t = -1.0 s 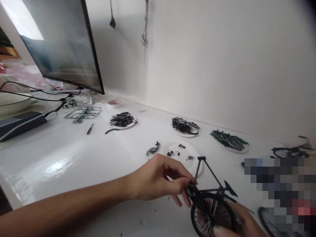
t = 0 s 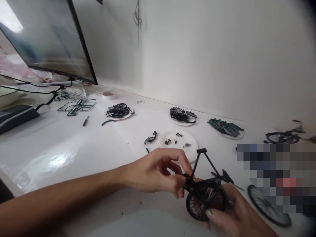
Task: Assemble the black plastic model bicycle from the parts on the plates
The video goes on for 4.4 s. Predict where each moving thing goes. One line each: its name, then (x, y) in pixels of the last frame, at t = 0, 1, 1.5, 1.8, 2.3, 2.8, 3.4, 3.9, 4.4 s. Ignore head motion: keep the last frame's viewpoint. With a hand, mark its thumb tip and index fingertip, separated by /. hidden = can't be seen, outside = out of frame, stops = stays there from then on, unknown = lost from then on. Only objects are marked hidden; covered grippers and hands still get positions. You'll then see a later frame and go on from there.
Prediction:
black model bicycle frame with rear wheel: (205, 188) (199, 190) (197, 195) (200, 189) (205, 179) (207, 167) (217, 160) (201, 179) (193, 196)
left hand: (188, 185)/(186, 178) (180, 184)/(189, 185) (180, 154)/(179, 161) (177, 143)/(180, 142) (184, 135)/(184, 132) (165, 143)/(173, 142) (159, 143)/(164, 145) (180, 191)/(187, 163) (194, 195)/(199, 184)
right hand: (202, 211)/(199, 211) (199, 210)/(197, 214) (201, 216)/(191, 195) unknown

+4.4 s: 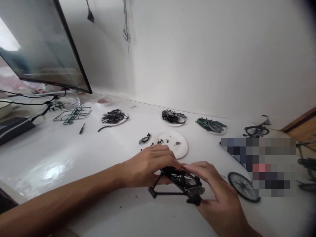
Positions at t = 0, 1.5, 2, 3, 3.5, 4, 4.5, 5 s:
black model bicycle frame with rear wheel: (178, 182) (173, 183) (174, 177) (173, 168) (178, 182) (176, 175) (173, 160) (190, 181)
left hand: (177, 180)/(182, 171) (172, 167)/(182, 174) (171, 165)/(177, 166) (171, 163)/(176, 161) (172, 169)/(179, 170) (171, 166)/(175, 164) (169, 159)/(173, 154) (177, 177)/(185, 173)
right hand: (191, 181)/(185, 168) (190, 172)/(188, 169) (192, 171)/(191, 170) (193, 175)/(192, 170) (190, 173)/(192, 170) (188, 168)/(193, 168) (200, 160)/(195, 161) (197, 160)/(186, 164)

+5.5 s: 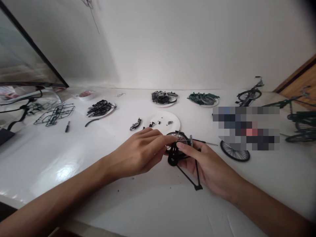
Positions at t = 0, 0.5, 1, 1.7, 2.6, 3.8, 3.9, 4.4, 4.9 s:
black model bicycle frame with rear wheel: (182, 154) (183, 160) (186, 163) (183, 165) (184, 160) (180, 160) (179, 160) (180, 157) (178, 155)
left hand: (164, 149)/(178, 141) (173, 143)/(179, 142) (178, 144)/(176, 152) (179, 150)/(180, 155) (181, 144)/(181, 149) (175, 144)/(175, 151) (176, 145)/(177, 150) (162, 138)/(161, 141) (177, 154)/(172, 148)
right hand: (178, 141)/(173, 142) (174, 145)/(170, 147) (172, 153)/(176, 158) (173, 156)/(176, 162) (185, 140)/(172, 152) (181, 143)/(171, 134) (180, 141)/(170, 134) (176, 144)/(171, 139) (176, 145)/(170, 135)

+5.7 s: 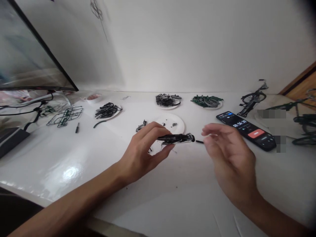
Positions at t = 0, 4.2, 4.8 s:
black model bicycle frame with rear wheel: (175, 139) (189, 142) (188, 137)
left hand: (172, 146)/(173, 137) (144, 146)/(147, 145) (151, 128)/(151, 132)
right hand: (207, 137)/(205, 132) (185, 142)/(183, 140) (188, 137)/(182, 135)

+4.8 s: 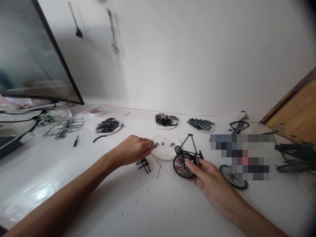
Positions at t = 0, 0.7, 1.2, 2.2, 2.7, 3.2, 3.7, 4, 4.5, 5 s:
black model bicycle frame with rear wheel: (187, 159) (191, 155) (192, 154) (193, 154) (197, 151) (193, 153) (193, 155) (194, 158) (195, 156) (196, 154)
thin silver stay rod: (159, 171) (159, 171) (159, 171) hidden hidden hidden (192, 173) (191, 175) (189, 173) (188, 171)
left hand: (153, 147)/(152, 151) (159, 157)/(160, 158) (157, 157)/(157, 162) (178, 164)/(183, 166) (188, 161)/(190, 164) (186, 171)/(186, 173) (188, 171)/(194, 177) (185, 172)/(190, 174) (188, 171)/(188, 176) (184, 171)/(187, 174)
right hand: (187, 159)/(181, 156) (190, 155)/(186, 153) (192, 154)/(187, 152) (192, 153)/(187, 151) (195, 151)/(192, 150) (195, 153)/(189, 151) (194, 155)/(188, 154) (194, 155)/(189, 155) (194, 155)/(191, 154) (195, 154)/(193, 153)

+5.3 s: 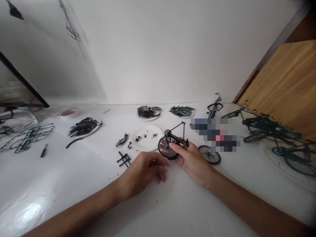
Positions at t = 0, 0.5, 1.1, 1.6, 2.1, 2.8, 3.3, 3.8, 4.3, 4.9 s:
thin silver stay rod: (165, 161) (165, 167) (167, 163) (165, 162) (165, 159) (166, 156) (165, 154) (165, 155) (167, 157) (165, 155)
left hand: (167, 169)/(169, 170) (160, 170)/(163, 172) (168, 165)/(165, 168) (165, 166)/(165, 169) (168, 160)/(160, 164) (165, 158)/(161, 158) (167, 156)/(164, 161) (167, 156)/(163, 161) (168, 160)/(165, 164) (168, 159)/(162, 164)

